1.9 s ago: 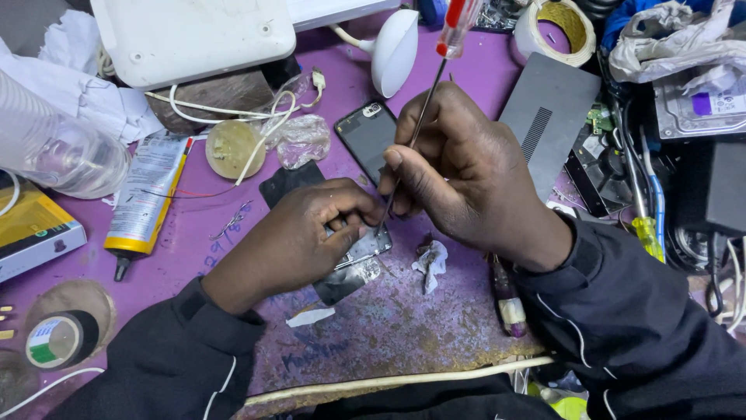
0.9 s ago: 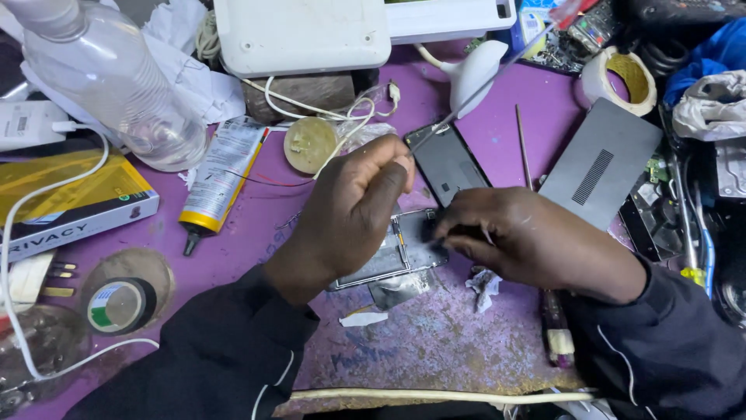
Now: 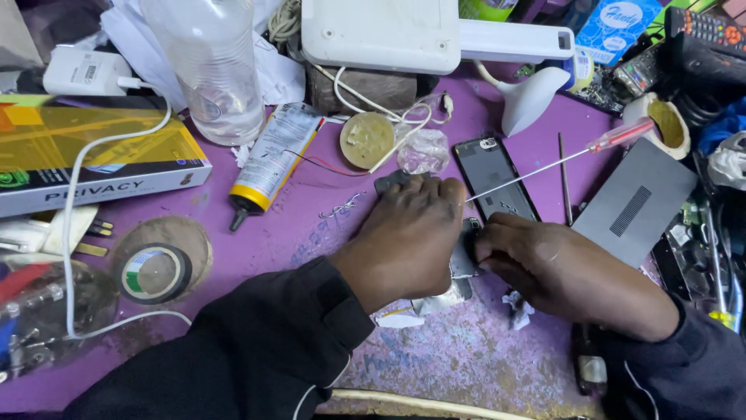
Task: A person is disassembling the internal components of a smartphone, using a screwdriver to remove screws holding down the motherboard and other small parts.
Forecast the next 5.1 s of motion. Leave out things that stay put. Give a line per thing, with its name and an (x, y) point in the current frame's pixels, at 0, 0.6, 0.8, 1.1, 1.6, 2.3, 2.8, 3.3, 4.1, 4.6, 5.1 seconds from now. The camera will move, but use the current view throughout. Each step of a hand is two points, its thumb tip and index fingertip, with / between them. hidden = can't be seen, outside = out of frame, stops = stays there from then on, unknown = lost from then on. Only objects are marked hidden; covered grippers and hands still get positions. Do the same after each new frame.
red-handled screwdriver: (554, 165) (537, 163) (537, 164) (533, 163) (542, 165) (536, 169) (532, 173) (531, 173) stops
right hand: (487, 264)/(488, 271) (489, 265)/(484, 265) (489, 264)/(486, 268) (492, 258)/(490, 268) (485, 255)/(482, 259) (486, 259)/(478, 256) (487, 260)/(483, 260) (481, 254)/(481, 250) stops

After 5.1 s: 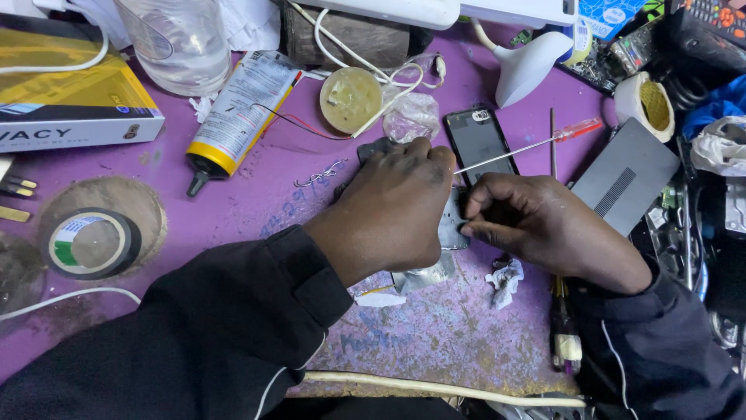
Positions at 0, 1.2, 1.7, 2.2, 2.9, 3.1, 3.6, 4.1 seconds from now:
red-handled screwdriver: (521, 149) (552, 132) (666, 159) (632, 122) (588, 121) (584, 123) (579, 124) (579, 133)
opened smartphone body: (449, 229) (439, 233) (424, 218) (406, 235) stops
left hand: (420, 228)/(438, 181) (409, 244)/(442, 197) (392, 218)/(418, 183) (459, 214)/(464, 209) (431, 221)/(426, 219) (432, 222)/(425, 223) (425, 220)/(426, 222) (425, 223)/(427, 217)
right hand: (464, 232)/(470, 227) (608, 98)/(623, 71) outside outside/(674, 100) (718, 69)/(658, 57) (681, 64)/(650, 52) (668, 71)/(649, 49) (642, 109)/(638, 64)

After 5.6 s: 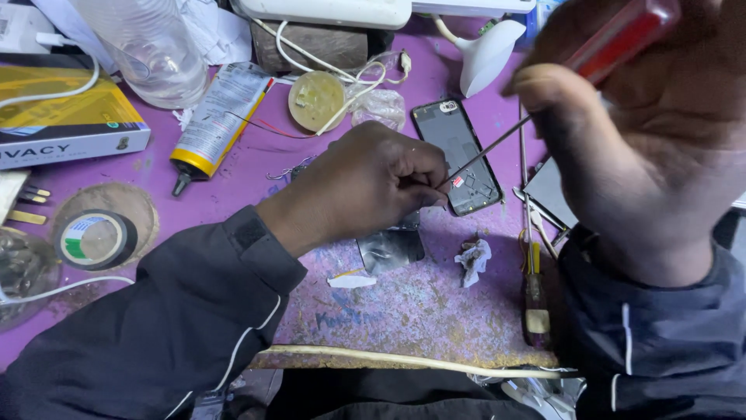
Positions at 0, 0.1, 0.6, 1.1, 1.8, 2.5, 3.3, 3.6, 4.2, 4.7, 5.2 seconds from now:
red-handled screwdriver: (525, 120) (523, 110) (522, 135) (510, 154) (513, 119) (502, 130) (528, 108) (507, 124) (501, 124) (501, 111) (505, 111)
left hand: (442, 200)/(426, 201) (445, 198)/(442, 201) (453, 206)/(432, 200) (437, 197)/(456, 205) (450, 196)/(433, 196) (429, 192)/(458, 197) (429, 198)/(449, 199) (400, 195)/(443, 204) (395, 202)/(438, 207) (398, 201)/(436, 208) (399, 199)/(431, 212)
right hand: (530, 68)/outside (528, 71)/outside (508, 89)/(621, 20) (502, 112)/(546, 24) (511, 100)/(571, 6) (486, 103)/(590, 11) (472, 124)/(620, 20) (468, 105)/(555, 7) (511, 92)/outside (489, 93)/outside (491, 63)/outside

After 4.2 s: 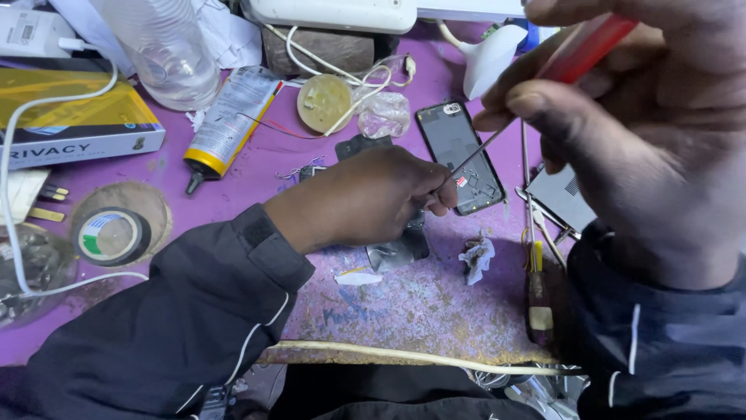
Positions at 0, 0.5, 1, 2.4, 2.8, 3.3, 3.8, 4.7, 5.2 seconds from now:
red-handled screwdriver: (507, 124) (507, 112) (511, 112) hidden (595, 262) (576, 269) (544, 245) (531, 242) (530, 243)
opened smartphone body: (413, 222) (413, 222) (412, 221) (398, 200) (419, 194) (420, 191) (424, 191) (413, 219) (413, 221)
left hand: (400, 203)/(443, 208) (404, 202)/(441, 208) (404, 199)/(436, 212) (382, 218)/(397, 175) (406, 226)/(427, 165) (405, 215)/(428, 153) (414, 217)/(444, 156) (436, 202)/(443, 173) (431, 193)/(429, 177)
right hand: (517, 92)/outside (495, 94)/outside (497, 66)/outside (588, 73)/(613, 48) (494, 164)/(486, 162) (483, 170)/(480, 159) (493, 155)/(489, 150) (466, 174)/(465, 183) (466, 176)/(461, 181)

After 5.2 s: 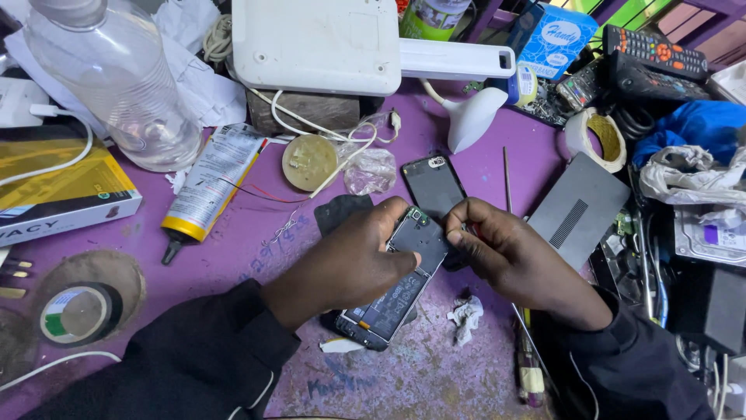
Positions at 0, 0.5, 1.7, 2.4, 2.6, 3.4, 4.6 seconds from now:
red-handled screwdriver: (515, 309) (518, 325) (457, 244) hidden hidden hidden (507, 312)
opened smartphone body: (394, 282) (402, 282) (402, 308) (401, 316) stops
left hand: (412, 254)/(411, 234) (416, 257)/(424, 232) (427, 254)/(414, 269) (430, 266)/(433, 267) (429, 267)/(427, 274) (433, 274)/(419, 286) (431, 262)/(431, 278)
right hand: (448, 235)/(443, 240) (443, 240)/(445, 241) (421, 250)/(424, 247) (416, 251)/(413, 246) (417, 251)/(415, 248) (423, 247)/(421, 247) (435, 239)/(425, 241)

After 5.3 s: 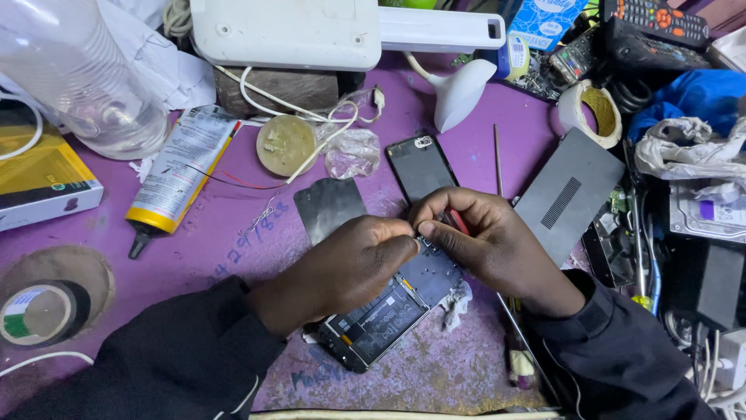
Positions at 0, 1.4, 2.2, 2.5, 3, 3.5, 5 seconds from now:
red-handled screwdriver: (501, 299) (498, 303) (497, 303) (498, 303) (498, 302) (506, 304) (515, 309)
left hand: (410, 242)/(413, 274) (425, 245)/(399, 275) (421, 244)/(400, 272) (425, 241)/(399, 274) (430, 240)/(397, 274) (427, 248)/(397, 275) (410, 261)/(388, 268)
right hand: (417, 225)/(414, 226) (412, 237)/(411, 232) (411, 241)/(411, 231) (409, 243)/(409, 230) (410, 241)/(411, 230) (415, 238)/(414, 235) (423, 253)/(412, 245)

